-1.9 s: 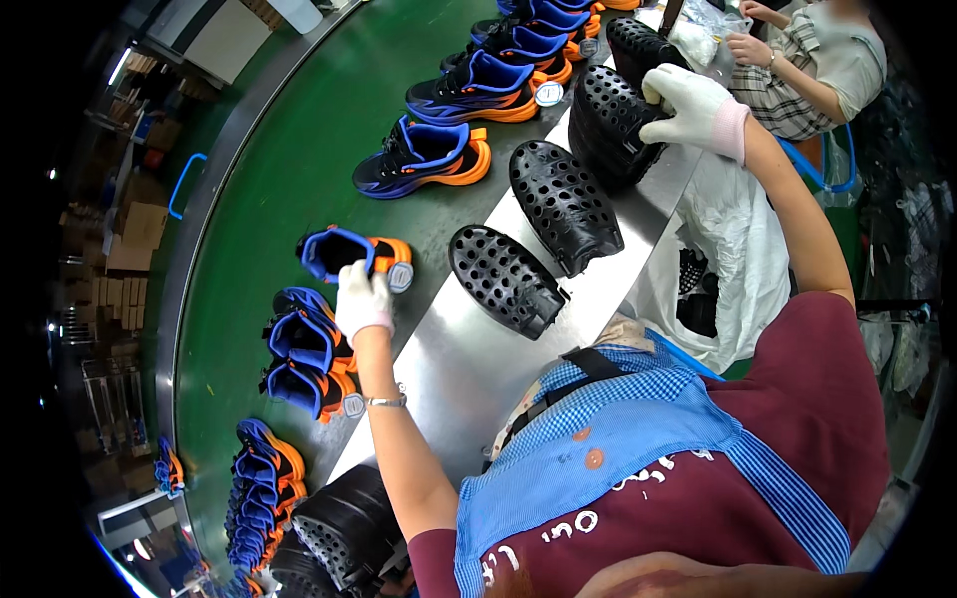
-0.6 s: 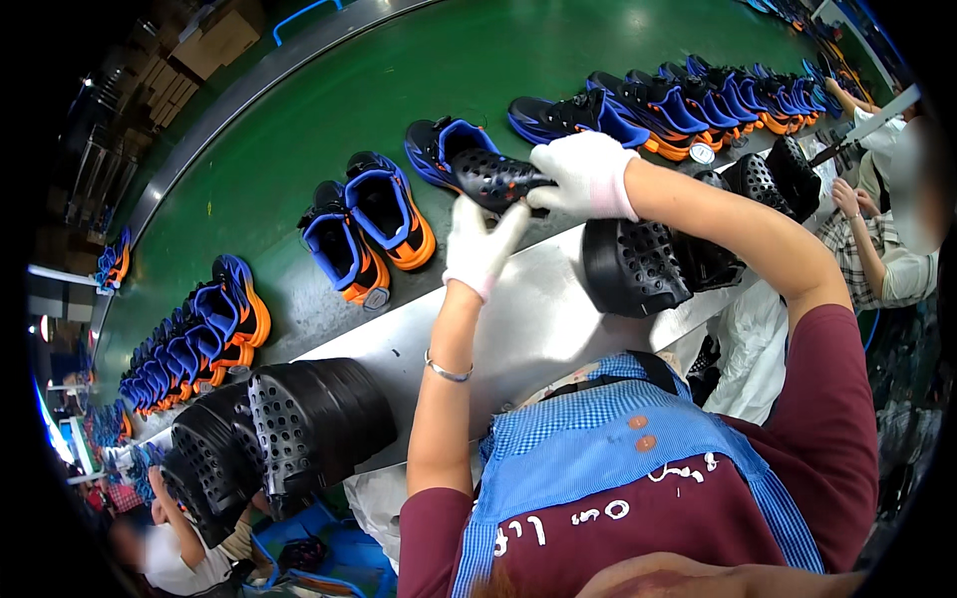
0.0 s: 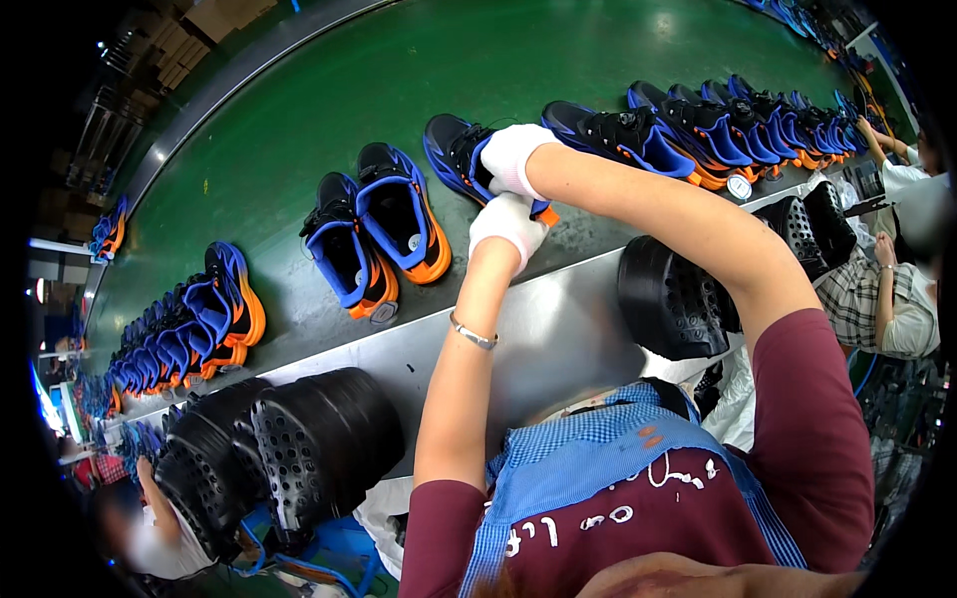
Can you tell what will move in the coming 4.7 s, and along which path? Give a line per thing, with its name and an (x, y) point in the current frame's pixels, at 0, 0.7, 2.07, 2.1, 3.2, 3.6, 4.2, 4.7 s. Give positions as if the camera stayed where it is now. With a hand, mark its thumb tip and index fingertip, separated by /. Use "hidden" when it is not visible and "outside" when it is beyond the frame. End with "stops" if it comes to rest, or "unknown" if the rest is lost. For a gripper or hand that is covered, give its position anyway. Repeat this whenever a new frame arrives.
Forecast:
black, blue and orange sneaker: (476, 161) (477, 173) (435, 202) stops
black, blue and orange sneaker: (616, 142) (616, 142) (599, 160) (598, 162) (542, 167) (528, 164) (499, 164) (501, 163)
black perforated plastic shoe insert: hidden hidden (842, 219) (843, 219) (586, 223) (583, 176) hidden hidden
left hand: (542, 221)/(529, 209) (523, 200)/(502, 220) (627, 200)/(616, 180) (624, 198)/(611, 185) (572, 207)/(588, 199) (587, 230)/(568, 190) (571, 220)/(551, 226) (562, 214)/(535, 214)
right hand: (510, 181)/(504, 174) (598, 163)/(591, 134) (833, 235)/(848, 228) (835, 236)/(850, 229) (627, 242)/(648, 223) (599, 168)/(622, 159) (520, 177)/(519, 175) (542, 200)/(545, 185)

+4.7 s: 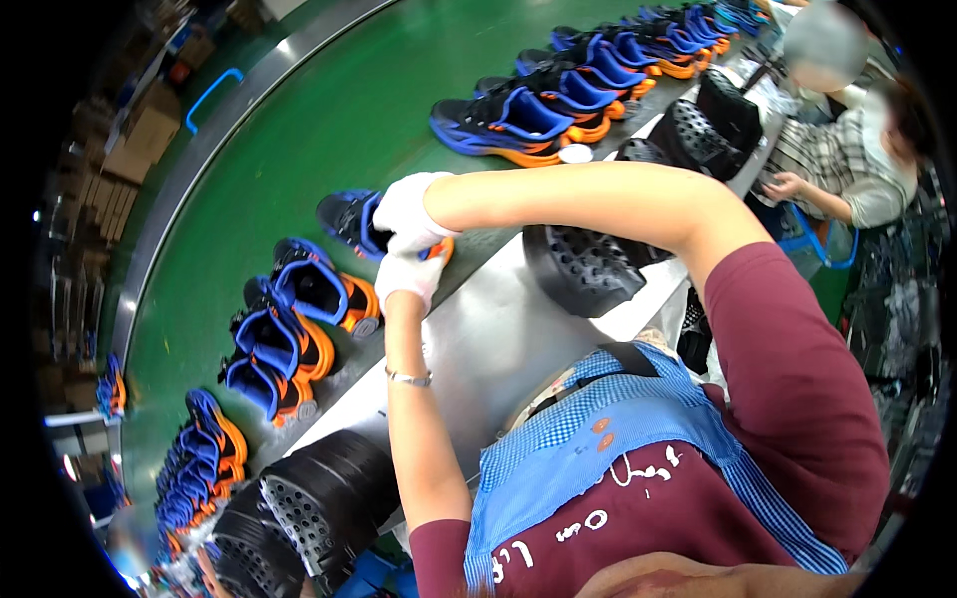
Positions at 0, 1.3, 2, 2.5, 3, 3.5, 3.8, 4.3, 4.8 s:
black, blue and orange sneaker: (374, 224) (350, 254) stops
black, blue and orange sneaker: (505, 127) (483, 149) (423, 193) (423, 193) (423, 193) (409, 192) (410, 194) (413, 193) (396, 217)
black perforated plastic shoe insert: (694, 135) (703, 132) (660, 152) (435, 274) (452, 214) hidden hidden hidden hidden
left hand: (443, 244)/(425, 253) (523, 176)/(509, 170) (478, 182)/(465, 154) (376, 258)/(390, 232) (413, 220)/(432, 220) (481, 212)/(466, 206) (490, 213)/(479, 219) (496, 215)/(471, 220) (439, 237)/(424, 241)
right hand: (396, 251)/(402, 233) (724, 162)/(728, 140) (697, 188)/(706, 149) (483, 306)/(475, 249) (485, 222)/(501, 200) (446, 192)/(442, 185) (444, 203)/(442, 196) (403, 201)/(413, 194) (628, 92)/(626, 86)

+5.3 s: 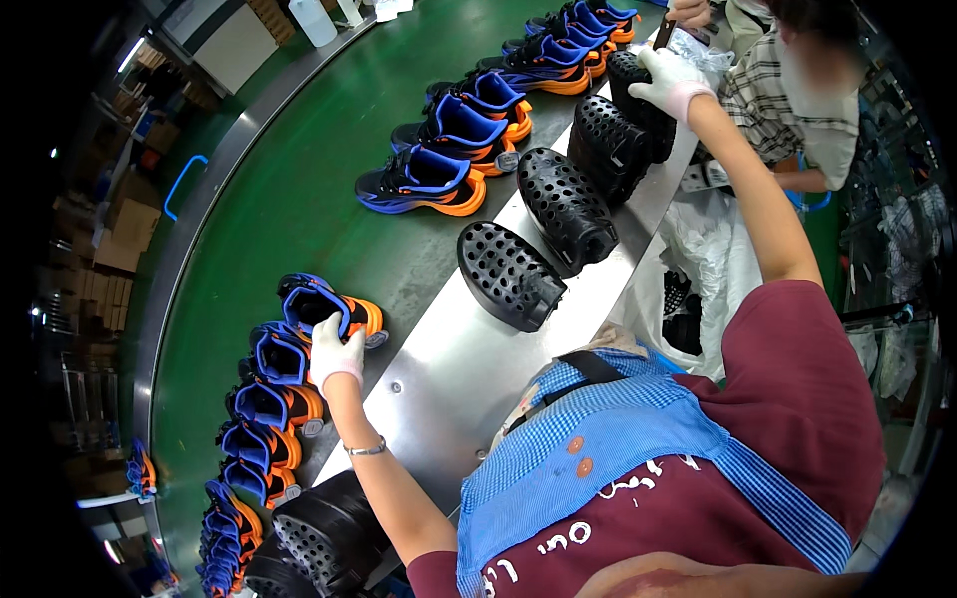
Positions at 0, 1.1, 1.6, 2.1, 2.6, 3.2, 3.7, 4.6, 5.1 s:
black, blue and orange sneaker: (422, 182) (422, 182) (405, 200) (394, 232) (390, 231) (385, 241) (366, 257) (338, 295) (329, 306)
black perforated plastic shoe insert: (634, 78) (410, 244) (457, 158) (423, 215) hidden hidden hidden hidden hidden
left hand: (359, 329)/(336, 314) (384, 234)/(403, 210) (459, 188)/(451, 178) (438, 248)/(432, 238) (444, 249)/(436, 243) (451, 251)/(440, 251) (392, 249)/(394, 261) (370, 302)/(347, 299) (441, 219)/(425, 185)
right hand: (636, 86)/(644, 62) (468, 253)/(464, 210) (500, 161)/(505, 141) (437, 199)/(454, 184) (406, 236)/(414, 223) (366, 237)/(388, 238) (493, 182)/(474, 156) (615, 182)/(605, 155) (642, 139)/(637, 116)

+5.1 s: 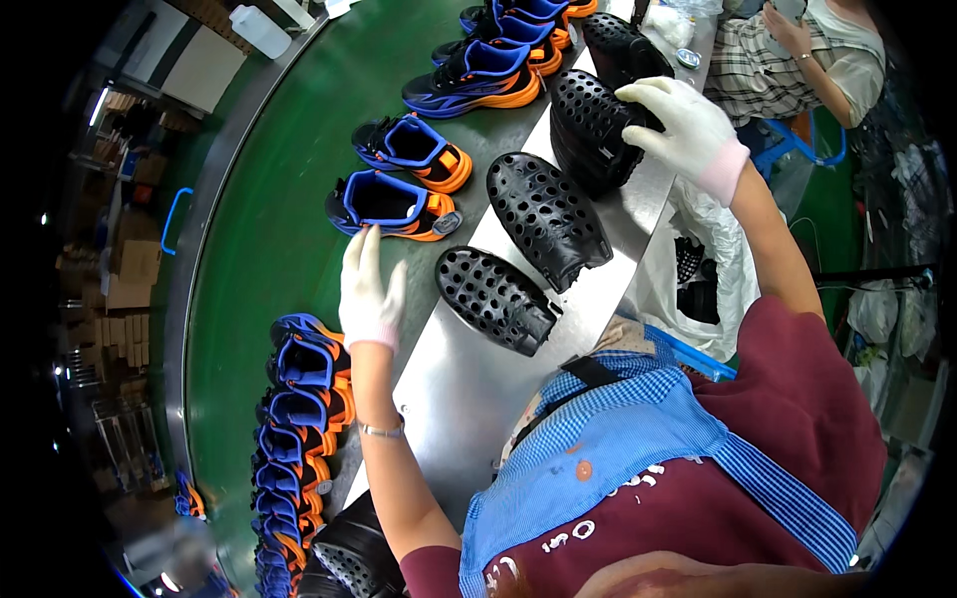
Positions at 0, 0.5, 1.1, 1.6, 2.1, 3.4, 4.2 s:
black, blue and orange sneaker: (392, 206) (373, 252) (340, 295) (340, 295) (336, 301) (343, 297) (330, 314)
black perforated plastic shoe insert: (595, 109) (592, 110) (455, 251) (377, 358) (378, 281) hidden hidden
left hand: (399, 263)/(373, 227) (403, 270)/(396, 267) (339, 303)/(361, 256) (310, 374)/(321, 348) (405, 313)/(387, 300) (417, 292)/(405, 295) (369, 312)/(366, 326)
right hand: (636, 128)/(626, 96) (628, 133)/(631, 104) (526, 285)/(500, 225) (401, 387)/(400, 336) (386, 286)/(393, 256) (351, 301)/(352, 293) (618, 23)/(614, 1)

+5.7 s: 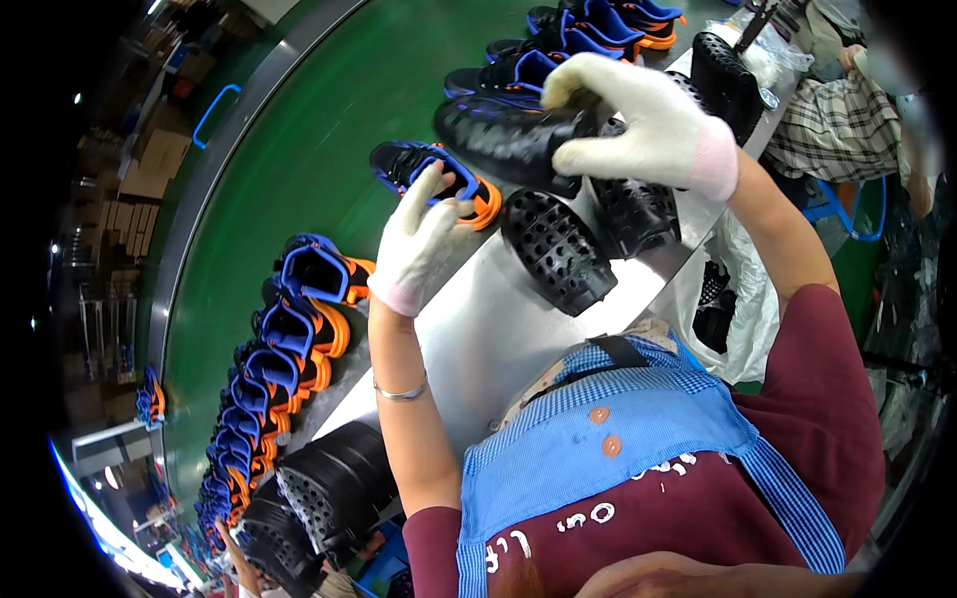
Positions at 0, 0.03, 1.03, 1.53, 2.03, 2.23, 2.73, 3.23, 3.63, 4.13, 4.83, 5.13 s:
black, blue and orange sneaker: (434, 182) (434, 182) (436, 193) (446, 188) (427, 191) (429, 190) (435, 192) (432, 190) (382, 233) (338, 269) stops
black, blue and orange sneaker: (508, 78) (508, 78) (508, 78) (508, 78) (508, 78) (508, 78) (508, 78) (508, 78) (508, 78) (508, 78) (481, 151) (417, 200)
black perforated plastic shoe insert: (516, 142) (474, 179) (466, 177) (443, 180) hidden hidden hidden hidden hidden hidden hidden hidden
black perforated plastic shoe insert: (689, 109) (689, 109) (689, 109) (689, 109) (689, 109) (689, 109) (689, 109) (689, 109) (689, 109) (689, 109) (698, 103) (704, 75)
left hand: (442, 209)/(460, 171) (419, 215)/(459, 163) (416, 182)/(398, 154) (395, 162)/(391, 150) (436, 215)/(426, 211) (475, 225)/(464, 210) (478, 224)/(479, 226) (483, 215)/(474, 225) (420, 255)/(409, 265) (419, 224)/(401, 189) (525, 165)/(510, 164) (458, 203)/(440, 189)
right hand: (559, 165)/(547, 114) (540, 185)/(522, 132) (506, 168)/(521, 139) (460, 166)/(475, 142) (423, 198)/(426, 188) (434, 198)/(433, 192) (431, 199)/(434, 192) (426, 204)/(429, 192) (625, 84)/(623, 66) (717, 129)/(721, 108) (717, 134)/(725, 112) (723, 116)/(729, 101)

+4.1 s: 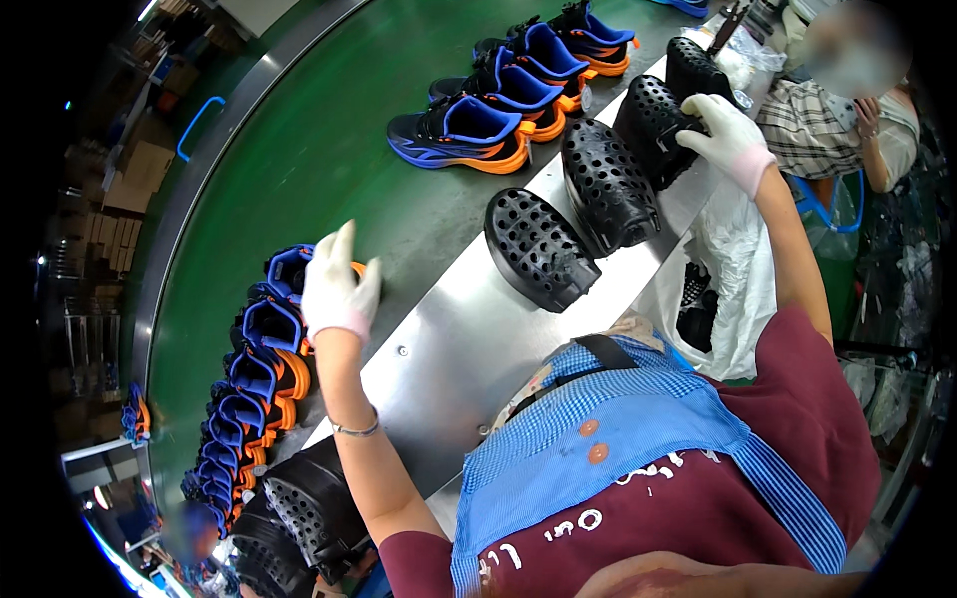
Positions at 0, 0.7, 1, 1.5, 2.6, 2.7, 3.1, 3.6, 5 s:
black, blue and orange sneaker: (461, 136) (436, 171) (375, 224) (363, 221) (363, 221) (363, 221) (363, 221) (363, 221) (376, 255)
black perforated plastic shoe insert: (658, 112) (661, 111) (666, 79) (599, 105) (501, 203) (434, 357) (382, 462) (396, 452) (294, 336)
left hand: (369, 261)/(347, 224) (478, 186)/(463, 185) (409, 232)/(391, 218) (406, 264)/(383, 239) (418, 334)/(388, 288) (392, 419)/(342, 326) (320, 461)/(318, 418) (336, 429)/(341, 411) (290, 349)/(268, 329)
right hand: (684, 135)/(688, 111) (684, 141)/(693, 115) (691, 122)/(697, 105) (614, 100)/(605, 68) (616, 177)/(559, 138) (555, 284)/(490, 262) (474, 440)/(396, 424) (448, 456)/(416, 425) (299, 349)/(305, 317)

